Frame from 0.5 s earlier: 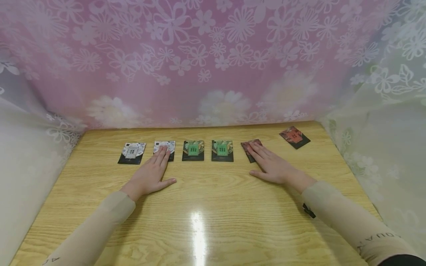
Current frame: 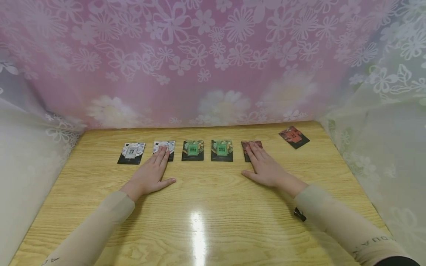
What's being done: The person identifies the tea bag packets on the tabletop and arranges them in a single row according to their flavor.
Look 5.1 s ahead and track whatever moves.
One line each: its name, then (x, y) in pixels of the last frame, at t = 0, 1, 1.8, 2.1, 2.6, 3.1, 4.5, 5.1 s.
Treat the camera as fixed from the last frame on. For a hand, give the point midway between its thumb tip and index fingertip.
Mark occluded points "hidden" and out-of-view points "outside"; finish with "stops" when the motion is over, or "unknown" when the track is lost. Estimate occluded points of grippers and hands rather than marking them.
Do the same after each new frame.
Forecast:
red and black tea bag packet: (294, 137) (294, 137) (294, 137) (294, 137) (294, 137) (293, 138) (287, 148) (282, 150)
right hand: (249, 158) (245, 159) (254, 152) (265, 147) (279, 142) (287, 140) (277, 151) (277, 151)

